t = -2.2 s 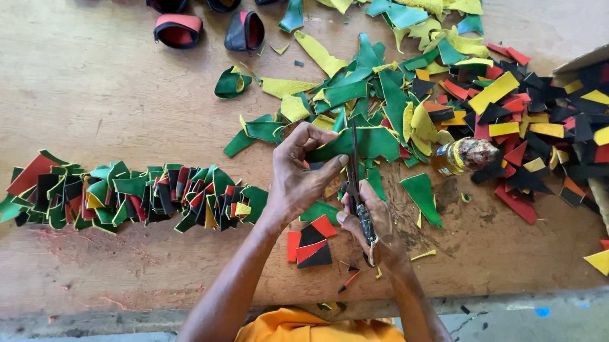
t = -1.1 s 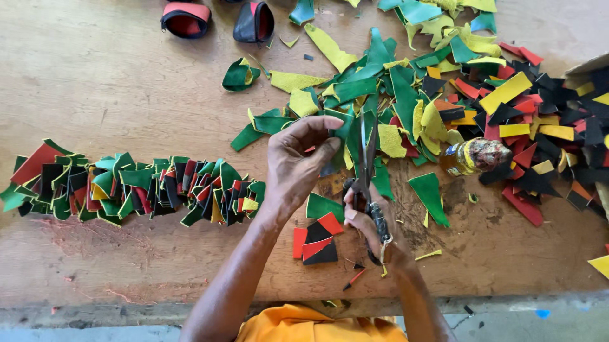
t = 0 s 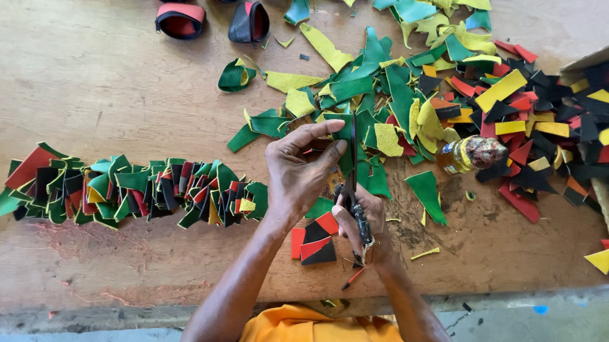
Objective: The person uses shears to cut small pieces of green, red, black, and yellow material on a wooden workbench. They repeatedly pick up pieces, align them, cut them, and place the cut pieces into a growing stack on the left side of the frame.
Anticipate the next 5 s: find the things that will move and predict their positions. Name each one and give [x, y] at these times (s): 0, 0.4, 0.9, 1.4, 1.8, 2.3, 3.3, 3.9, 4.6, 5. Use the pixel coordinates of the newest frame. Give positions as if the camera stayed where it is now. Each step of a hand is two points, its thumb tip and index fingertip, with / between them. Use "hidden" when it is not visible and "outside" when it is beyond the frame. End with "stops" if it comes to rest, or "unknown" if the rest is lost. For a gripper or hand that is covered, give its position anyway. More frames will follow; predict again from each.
green leather piece with yellow back: [343, 134] [343, 134] [344, 137] [344, 136] [345, 123] [345, 125] [347, 127] [351, 135] [351, 140] [354, 140]
left hand: [343, 147]/[341, 123] [344, 148]/[341, 125] [345, 149]/[342, 127] [343, 150]/[335, 120] [339, 152]/[343, 135] [347, 152]/[345, 124] [344, 152]/[347, 124] [347, 151]/[350, 121] [348, 154]/[351, 127] [352, 154]/[356, 126]
right hand: [334, 206]/[339, 209] [336, 203]/[337, 207] [334, 202]/[337, 207] [334, 201]/[337, 206] [339, 213]/[339, 204] [337, 214]/[340, 205] [339, 205]/[345, 210] [336, 203]/[343, 208] [340, 199]/[345, 211] [346, 196]/[349, 207]

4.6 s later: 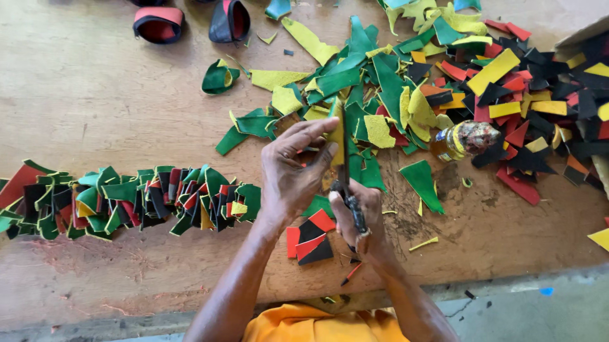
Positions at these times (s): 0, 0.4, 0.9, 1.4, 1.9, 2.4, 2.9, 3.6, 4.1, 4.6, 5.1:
metal shears with wrapped handles: [344, 178] [348, 178] [354, 176] [361, 162] [390, 140] stops
green leather piece with yellow back: [336, 132] [340, 132] [348, 142] [349, 148] [344, 158] [342, 164] [340, 161] [338, 163] [328, 149] [334, 153] [330, 154]
flat brown rectangular block: hidden hidden hidden hidden [305, 136] [305, 136] [325, 142] [292, 130] stops
left hand: [334, 147]/[335, 119] [339, 146]/[340, 117] [346, 159]/[348, 130] [345, 161]/[347, 132] [337, 160]/[334, 153] [316, 160]/[291, 146] [315, 154]/[309, 139] [311, 154]/[303, 135] stops
right hand: [331, 193]/[337, 204] [337, 189]/[341, 200] [336, 191]/[343, 192] [341, 183]/[350, 180] [351, 162]/[348, 142] [339, 163]/[344, 157] [338, 154]/[342, 148] [342, 149]/[345, 141] [336, 154]/[340, 133] [342, 150]/[341, 144] [334, 152]/[337, 147]

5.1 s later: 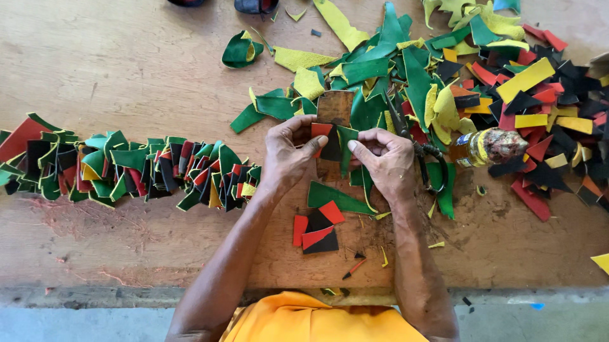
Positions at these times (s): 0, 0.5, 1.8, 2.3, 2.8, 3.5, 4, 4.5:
green leather piece with yellow back: [346, 145] [357, 139] [343, 154] [339, 149] [343, 144] [346, 144] [359, 134] [359, 138]
left hand: [325, 140]/[320, 119] [318, 140]/[307, 109] [334, 143]/[333, 130] [329, 136]/[335, 137] [336, 137]/[331, 133] [339, 143]/[334, 128] [343, 152]/[341, 145] [348, 155]/[340, 144]
right hand: [352, 144]/[355, 139] [363, 139]/[367, 133] [356, 147]/[353, 144] [350, 149]/[349, 141] [352, 142]/[357, 142] [353, 143]/[357, 140] [361, 141]/[374, 127] [367, 145]/[368, 137]

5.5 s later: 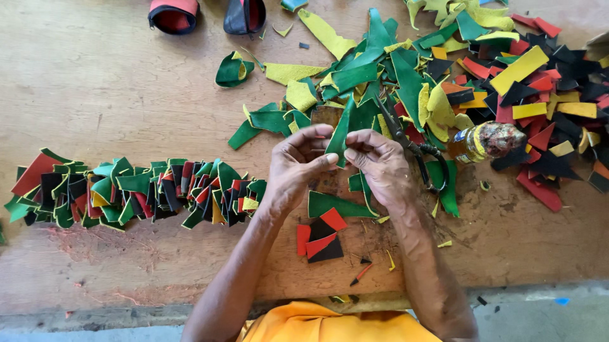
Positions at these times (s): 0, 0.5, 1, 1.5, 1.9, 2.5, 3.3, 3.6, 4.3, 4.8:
metal shears with wrapped handles: [404, 138] [404, 138] [404, 138] [400, 148] [419, 160] [357, 219] stops
green leather piece with yellow back: [340, 135] [341, 156] [337, 165] [326, 168] [319, 158] [320, 151] [327, 148] [325, 146] [326, 146] [330, 146]
left hand: [333, 157]/[330, 132] [333, 153]/[328, 139] [336, 152]/[335, 146] [327, 146]/[331, 143] [323, 151]/[320, 137] [322, 149]/[321, 124] [330, 156]/[324, 124] [328, 154]/[319, 121] [330, 161]/[320, 123] [334, 162]/[324, 124]
right hand: [349, 154]/[347, 142] [354, 151]/[353, 138] [342, 155]/[344, 143] [400, 179]/[422, 162] [417, 175]/[427, 163] [345, 255]/[338, 233] [335, 246]/[341, 234] [337, 252]/[338, 233] [339, 248]/[344, 243] [337, 243]/[343, 245]

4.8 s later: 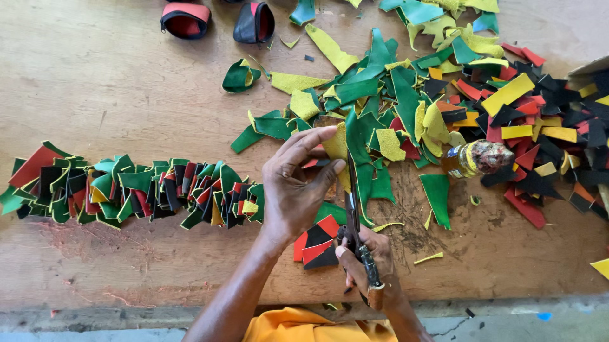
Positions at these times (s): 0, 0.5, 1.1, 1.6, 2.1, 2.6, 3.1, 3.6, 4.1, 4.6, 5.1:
metal shears with wrapped handles: [354, 223] [354, 216] [354, 214] [359, 210] [367, 209] [411, 174] [416, 156] stops
green leather piece with yellow back: [338, 149] [343, 148] [346, 148] [354, 156] [366, 168] [342, 181] [352, 191] [349, 172] stops
flat brown rectangular block: [346, 140] [346, 140] [346, 140] [346, 140] [346, 140] [346, 140] [346, 140] [346, 140] [346, 140] [346, 140] [336, 149]
left hand: [341, 165]/[334, 128] [345, 168]/[343, 138] [348, 169]/[345, 133] [354, 177]/[352, 139] [365, 188]/[367, 150] [339, 174]/[342, 162] [351, 189]/[361, 185] [320, 159]/[318, 156] [321, 160]/[303, 143] [323, 162]/[310, 150] [326, 163]/[316, 151]
right hand: [337, 247]/[342, 249] [335, 238]/[344, 240] [338, 235]/[340, 237] [339, 230]/[345, 234] [346, 225]/[348, 228] [403, 185]/[422, 190] [368, 175]/[367, 171] [356, 167]/[356, 150] [348, 168]/[349, 151] [349, 164]/[350, 150] [348, 162]/[348, 147]

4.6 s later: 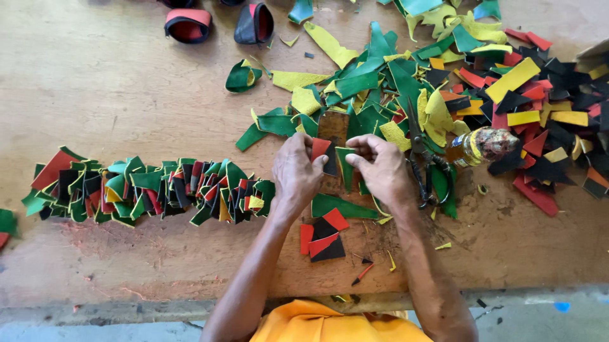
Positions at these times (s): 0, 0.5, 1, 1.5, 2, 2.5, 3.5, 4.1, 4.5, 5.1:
green leather piece with yellow back: [345, 164] [346, 164] [346, 157] [343, 161] [343, 163] [345, 161] [347, 161] [336, 153] stops
red and black leather patch: [323, 155] [326, 158] [326, 153] [324, 155] [322, 156] [322, 155] [325, 156] [311, 153] stops
left hand: [325, 158]/[310, 147] [327, 159]/[316, 147] [326, 153]/[320, 141] [328, 154]/[325, 139] [335, 157]/[319, 137] [336, 157]/[315, 134] [336, 160]/[330, 149] [330, 147]/[310, 144] [330, 147]/[299, 133] [329, 151]/[306, 136]
right hand: [350, 159]/[351, 145] [349, 157]/[349, 142] [348, 150]/[353, 134] [346, 154]/[355, 129] [345, 155]/[354, 130] [347, 152]/[355, 136] [349, 152]/[358, 137] [373, 132]/[360, 126] [344, 154]/[349, 145] [343, 155]/[349, 148]

